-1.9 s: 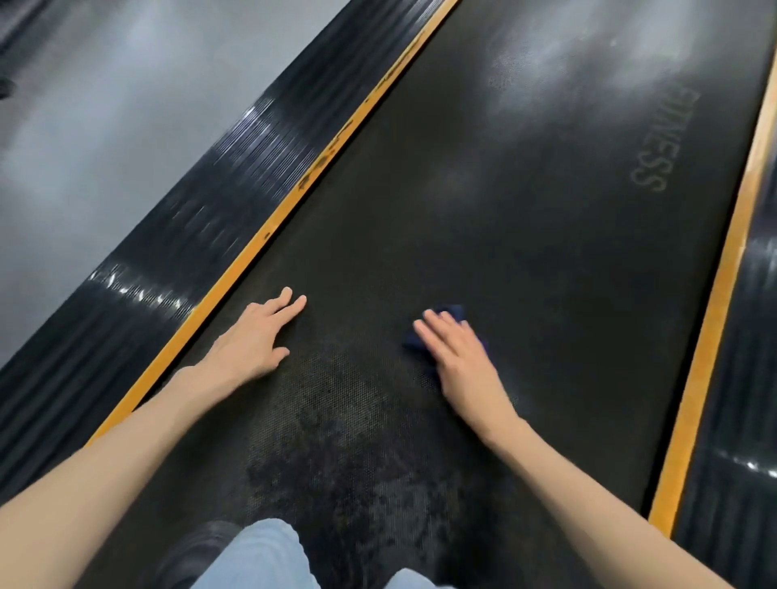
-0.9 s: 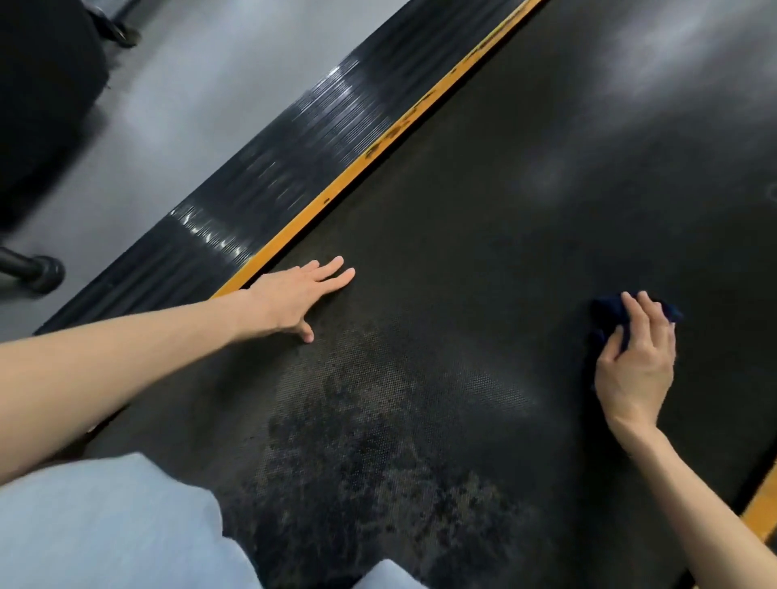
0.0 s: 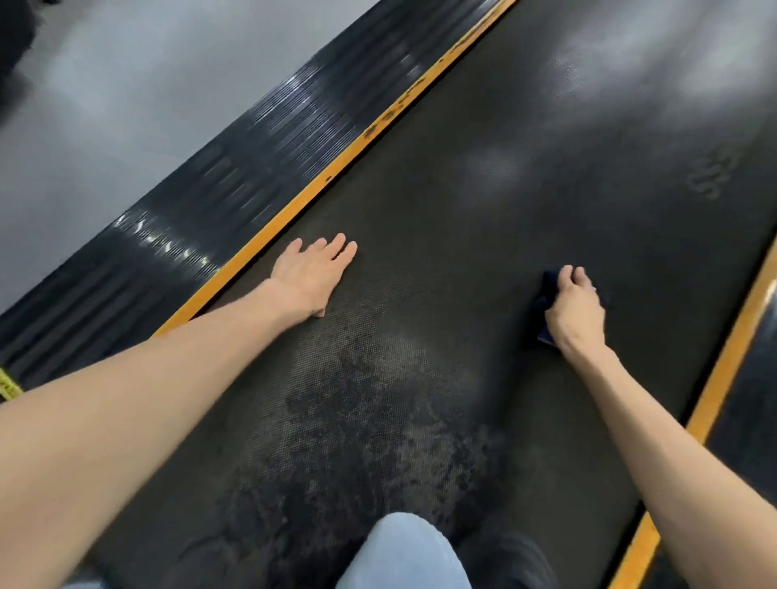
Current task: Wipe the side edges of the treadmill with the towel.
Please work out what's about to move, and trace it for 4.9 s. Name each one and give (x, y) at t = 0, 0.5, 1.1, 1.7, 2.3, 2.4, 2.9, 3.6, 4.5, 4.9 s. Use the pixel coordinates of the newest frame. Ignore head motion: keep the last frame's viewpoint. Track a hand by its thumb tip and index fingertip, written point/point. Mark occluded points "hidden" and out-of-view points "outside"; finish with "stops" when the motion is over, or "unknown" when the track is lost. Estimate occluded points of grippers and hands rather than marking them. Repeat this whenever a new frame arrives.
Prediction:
dark blue towel: (559, 306) (423, 456) (427, 460) (471, 371) (443, 383) (494, 373) (506, 378) (565, 421) (438, 283) (618, 391)
left hand: (323, 311)/(353, 238) (258, 454)/(289, 408) (281, 454)/(295, 394) (321, 340)/(331, 329) (310, 351)/(329, 334) (304, 353)/(330, 334) (308, 354)/(324, 346) (366, 387)/(379, 366) (372, 366)/(382, 348) (368, 371)/(379, 360)
right hand: (556, 305)/(567, 272) (416, 474)/(416, 410) (415, 475)/(423, 414) (464, 355)/(463, 320) (442, 377)/(434, 338) (493, 373)/(508, 341) (513, 378)/(518, 336) (572, 424)/(569, 390) (442, 276)/(430, 245) (630, 395)/(649, 370)

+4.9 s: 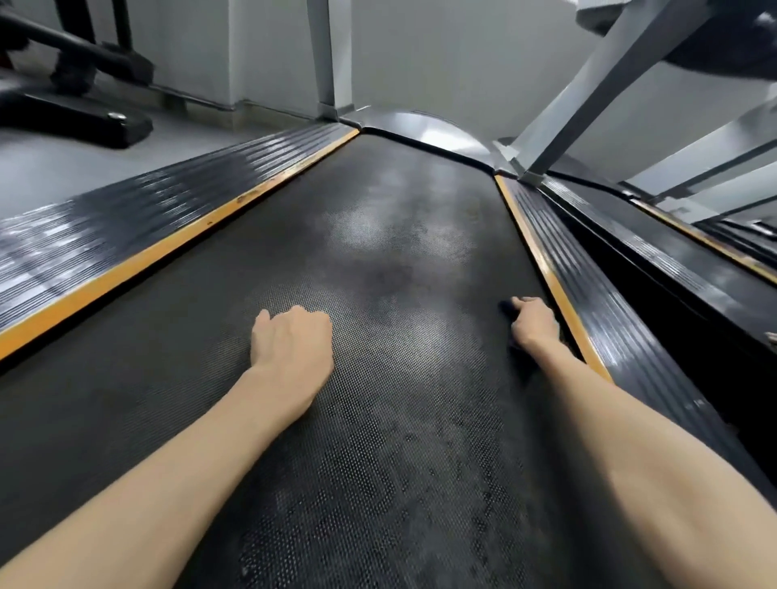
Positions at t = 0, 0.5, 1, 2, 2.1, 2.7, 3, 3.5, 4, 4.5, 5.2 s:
dark blue towel: (515, 325) (529, 356) (525, 386) (567, 416) (559, 415) (523, 454) (527, 412) (554, 542) (541, 538) (543, 469) (489, 457)
left hand: (308, 338)/(315, 334) (316, 332)/(312, 326) (315, 360)/(314, 346) (579, 423)/(561, 390) (590, 435)/(602, 428) (554, 433)/(575, 439) (528, 406)/(564, 392) (555, 513)/(619, 535) (557, 499)/(608, 523) (545, 454)/(583, 452) (529, 441)/(554, 415)
right hand: (522, 316)/(520, 299) (535, 351)/(516, 324) (526, 377)/(509, 355) (625, 412)/(611, 388) (632, 417)/(611, 391) (626, 417)/(609, 397) (628, 419)/(610, 400) (622, 425)/(599, 413) (619, 425)/(598, 412) (625, 425)/(600, 415) (520, 379)/(515, 364)

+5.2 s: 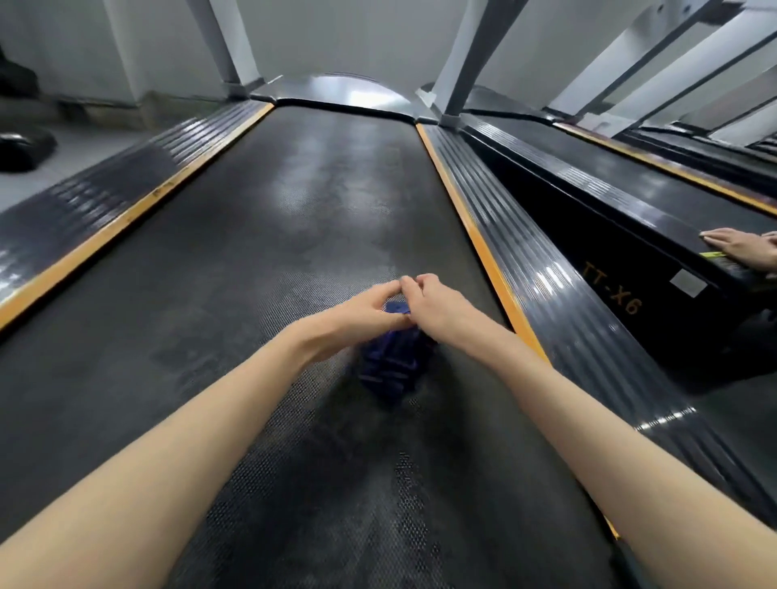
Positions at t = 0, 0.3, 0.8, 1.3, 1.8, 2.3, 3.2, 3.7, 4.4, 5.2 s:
dark blue towel: (395, 349) (391, 311) (271, 301) (183, 298) (173, 281) (179, 326) (168, 389) (343, 346) (228, 442) (380, 438)
left hand: (415, 326)/(432, 303) (257, 308)/(295, 288) (27, 375)/(66, 338) outside/(11, 393) outside/(15, 388) outside/(10, 390) (25, 409)/(28, 397) outside/(12, 409) (94, 437)/(123, 436) (99, 447)/(118, 443)
right hand: (409, 285)/(412, 278) (359, 312)/(368, 286) (266, 287)/(257, 267) (178, 275)/(163, 262) (173, 261)/(147, 251) (166, 310)/(129, 313) (179, 415)/(140, 380) (343, 350)/(334, 311) (244, 461)/(198, 416) (389, 427)/(350, 396)

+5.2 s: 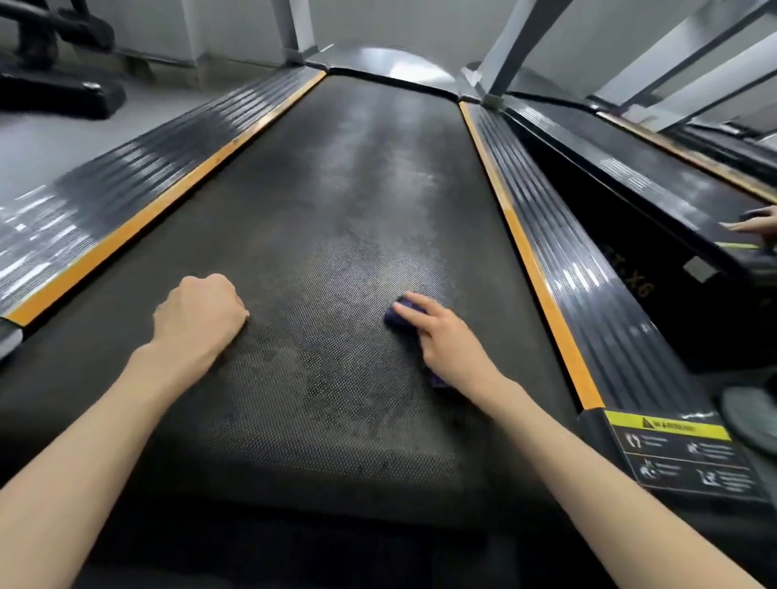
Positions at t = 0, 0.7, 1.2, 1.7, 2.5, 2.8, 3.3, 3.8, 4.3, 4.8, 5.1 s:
dark blue towel: (416, 335) (457, 304) (294, 273) (187, 266) (252, 229) (168, 270) (155, 288) (141, 310) (135, 294) (173, 317) (195, 308)
left hand: (227, 305)/(235, 309) (213, 311)/(245, 311) (87, 338)/(124, 301) (108, 305)/(116, 294) (104, 295)/(91, 326) (114, 283)/(109, 305) (106, 284)/(103, 294) (60, 336)/(92, 325) (45, 366)/(59, 354) (142, 282)/(117, 285) (199, 290)/(158, 266)
right hand: (424, 327)/(396, 302) (457, 307)/(455, 288) (299, 264)/(287, 249) (185, 259)/(155, 243) (250, 218)/(231, 203) (177, 269)/(138, 256) (170, 300)/(119, 286) (162, 321)/(103, 303) (164, 300)/(118, 281) (232, 262)/(224, 255) (268, 282)/(259, 268)

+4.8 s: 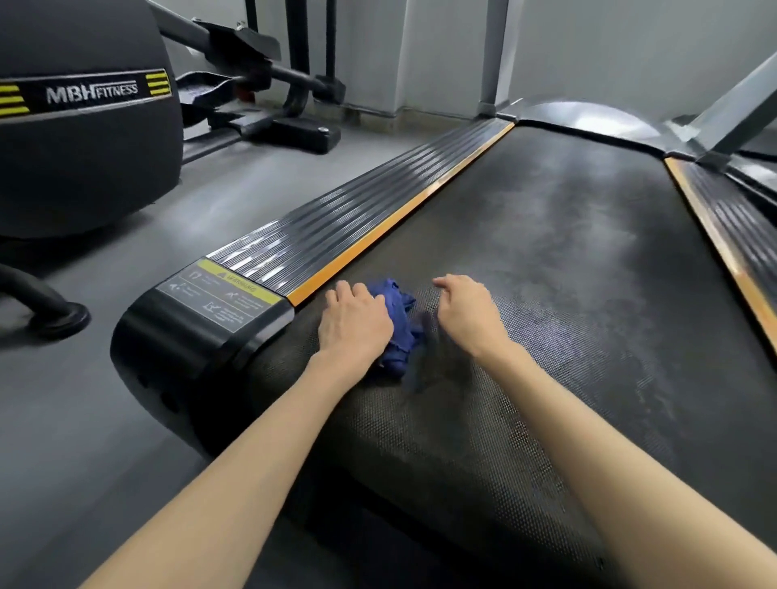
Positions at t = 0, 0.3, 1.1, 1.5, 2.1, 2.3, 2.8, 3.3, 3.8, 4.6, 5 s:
dark blue towel: (391, 327) (405, 323) (362, 308) (374, 305) (357, 321) (366, 337) (355, 335) (357, 340) (357, 343) (387, 427) (383, 369)
left hand: (380, 292)/(356, 289) (413, 308)/(387, 280) (405, 294)/(405, 266) (398, 286)/(409, 265) (383, 304)/(398, 278) (395, 323)/(408, 296) (388, 322)/(397, 294) (388, 323)/(397, 296) (386, 320)/(396, 294) (434, 416)/(457, 391) (419, 343)/(423, 319)
right hand: (447, 290)/(436, 281) (469, 314)/(461, 299) (468, 314)/(461, 298) (469, 318)/(462, 295) (469, 317)/(463, 295) (468, 318)/(462, 295) (471, 315)/(465, 294) stops

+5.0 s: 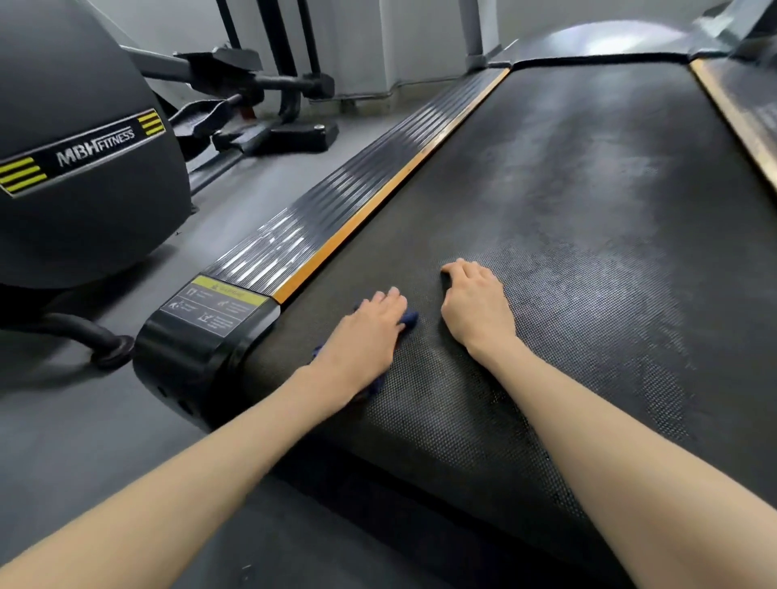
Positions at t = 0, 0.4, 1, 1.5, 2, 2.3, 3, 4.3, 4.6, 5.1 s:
dark blue towel: (369, 349) (345, 310) (366, 360) (375, 336) (401, 318) (421, 289) (388, 289) (523, 339) (402, 393) (471, 388)
left hand: (399, 317)/(402, 294) (360, 273)/(355, 268) (405, 301)/(400, 289) (361, 286)/(346, 287) (312, 303)/(320, 284) (319, 312)/(321, 268) (286, 314)/(310, 309) (257, 358)/(291, 346) (315, 355)/(356, 339) (376, 331)/(398, 324)
right hand: (456, 282)/(447, 264) (456, 282)/(447, 263) (446, 276)/(447, 274) (370, 276)/(384, 270) (372, 298)/(368, 274) (385, 279)/(402, 265) (378, 273)/(361, 253) (535, 327)/(517, 288) (420, 382)/(375, 353) (468, 381)/(432, 350)

